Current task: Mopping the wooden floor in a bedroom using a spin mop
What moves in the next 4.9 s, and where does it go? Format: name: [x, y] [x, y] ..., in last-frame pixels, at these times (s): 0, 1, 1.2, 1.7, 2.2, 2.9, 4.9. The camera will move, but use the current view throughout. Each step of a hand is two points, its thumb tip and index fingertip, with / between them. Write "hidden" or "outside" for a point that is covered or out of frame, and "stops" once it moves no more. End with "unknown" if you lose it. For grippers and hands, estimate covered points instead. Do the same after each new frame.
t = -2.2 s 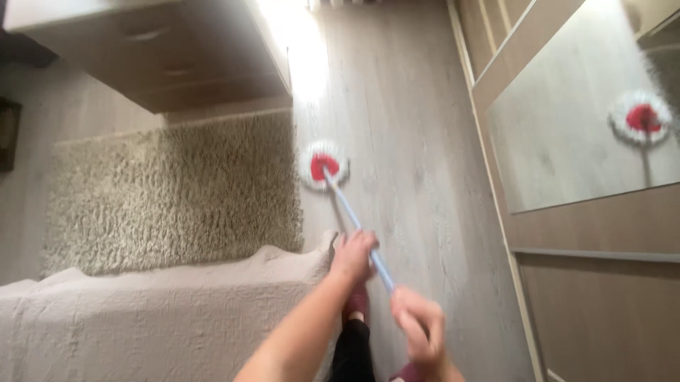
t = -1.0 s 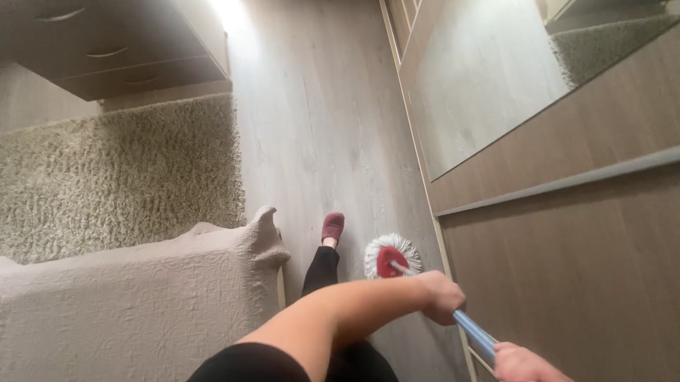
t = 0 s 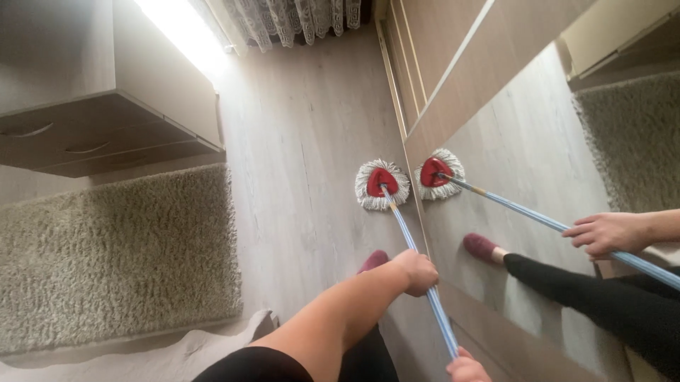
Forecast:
spin mop with red and white head and blue handle: [384, 188] outside outside outside [333, 155] [270, 12] [190, 46]
left hand: [424, 286]/[424, 288] [384, 41]/[394, 32] [380, 13]/outside [359, 58]/[378, 48] [384, 212]/[383, 216] [323, 87]/[322, 92] [208, 96]/[212, 103]
right hand: [465, 375]/[450, 379] [388, 7]/[387, 14] outside [368, 14]/[364, 33] [421, 212]/[413, 233] [312, 50]/[311, 77] [238, 152]/[242, 164]

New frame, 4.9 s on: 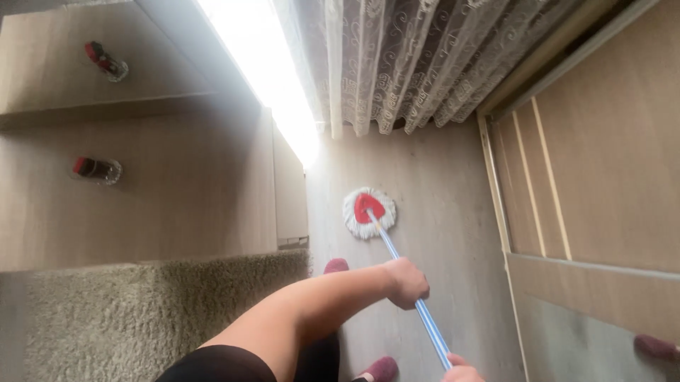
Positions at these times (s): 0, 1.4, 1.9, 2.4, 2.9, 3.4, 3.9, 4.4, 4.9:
spin mop with red and white head and blue handle: [370, 212] [340, 288] [314, 192] [288, 115] [300, 261] outside outside outside outside
left hand: [415, 302]/[411, 301] outside [356, 282]/[355, 281] [327, 207]/[331, 189] [354, 342]/[364, 336] outside outside outside outside
right hand: [448, 373]/[442, 378] outside [370, 364]/[367, 366] [315, 226]/[310, 239] outside outside unknown

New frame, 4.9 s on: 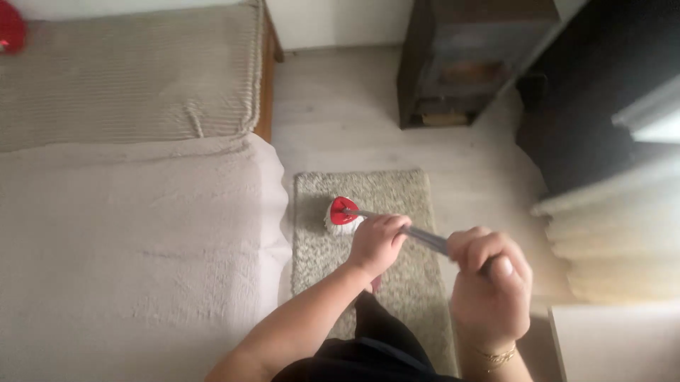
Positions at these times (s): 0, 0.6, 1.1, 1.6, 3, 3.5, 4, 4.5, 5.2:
spin mop with red and white head and blue handle: [345, 212] [319, 79] [284, 12] [288, 73] [334, 51] [344, 21] outside outside [394, 85]
left hand: [405, 229]/[408, 226] [361, 126]/[363, 129] [343, 75]/[333, 76] [327, 75]/[323, 81] [378, 82]/[370, 86] [381, 87]/[378, 97] [347, 52]/[340, 52] [362, 54]/[359, 57] [423, 117]/[413, 115]
right hand: [505, 263]/[477, 275] [370, 99]/[372, 116] outside [370, 136]/[364, 136] [386, 83]/[383, 95] [388, 14]/[385, 37] outside outside [419, 193]/[421, 199]

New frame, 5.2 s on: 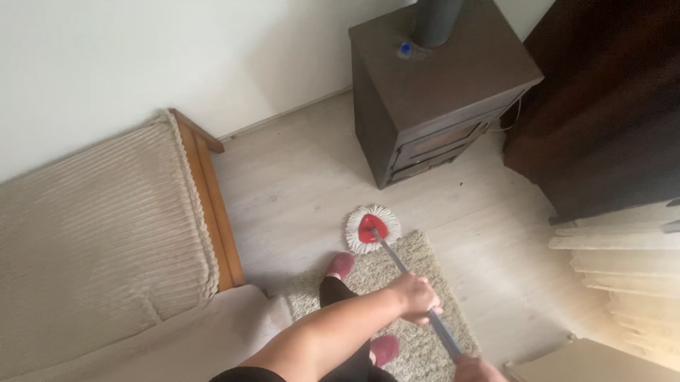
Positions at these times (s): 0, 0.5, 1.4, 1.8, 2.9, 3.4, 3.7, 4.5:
spin mop with red and white head and blue handle: [373, 230] [368, 130] [366, 149] [428, 240] [632, 135] [577, 276] [542, 264] outside
left hand: [434, 313]/[419, 312] [423, 204]/[416, 213] [397, 235]/[381, 242] [466, 300]/[452, 310] [570, 225]/[561, 226] [551, 358]/[531, 355] [538, 361]/[525, 355] [555, 334]/[559, 319]
right hand: [453, 376]/[456, 376] [445, 239]/[437, 253] [427, 256]/[423, 259] outside [663, 223]/[637, 240] outside outside [664, 379]/outside

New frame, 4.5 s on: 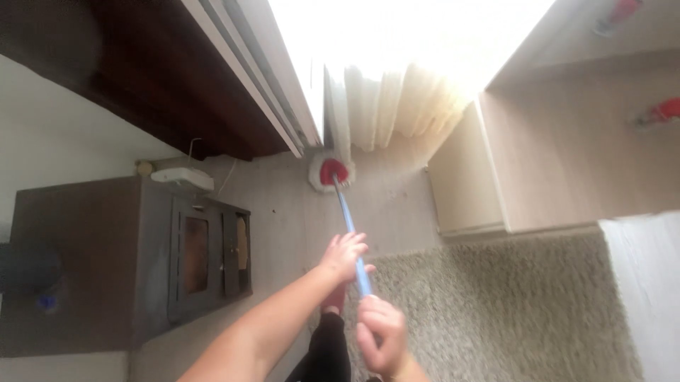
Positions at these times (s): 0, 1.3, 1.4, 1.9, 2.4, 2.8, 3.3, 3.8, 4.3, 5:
spin mop with red and white head and blue handle: [335, 176] [410, 147] [429, 158] [479, 204] [474, 143] [497, 165] outside outside outside outside
left hand: [374, 272]/[367, 254] [439, 239]/[431, 236] [469, 256]/[458, 258] [523, 288]/[522, 289] [480, 226]/[486, 229] [493, 263]/[483, 259] outside outside outside outside
right hand: [360, 323]/[366, 339] [478, 278]/[478, 299] [525, 297]/[519, 315] [646, 323]/[629, 345] [562, 262]/[559, 275] [614, 315]/[610, 341] outside unknown

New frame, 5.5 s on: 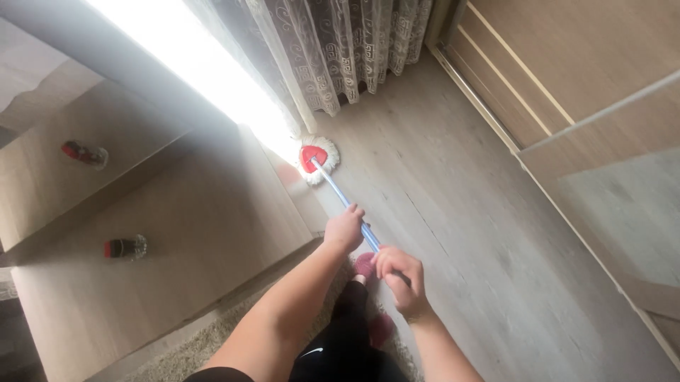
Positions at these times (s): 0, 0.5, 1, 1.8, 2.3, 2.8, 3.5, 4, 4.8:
spin mop with red and white head and blue handle: [313, 160] [288, 96] [354, 107] [243, 62] [232, 82] [153, 89] [210, 82] [284, 89] [343, 74]
left hand: [363, 226]/[362, 217] [354, 173]/[352, 153] [464, 158]/[457, 159] [338, 30]/[339, 41] [309, 20]/[313, 20] [225, 45]/[218, 50] [280, 65]/[261, 60] [377, 100]/[368, 97] [418, 89]/[419, 94]
right hand: [386, 270]/[388, 283] [367, 167]/[367, 179] [551, 124]/[555, 151] outside outside outside outside outside/[417, 13] outside

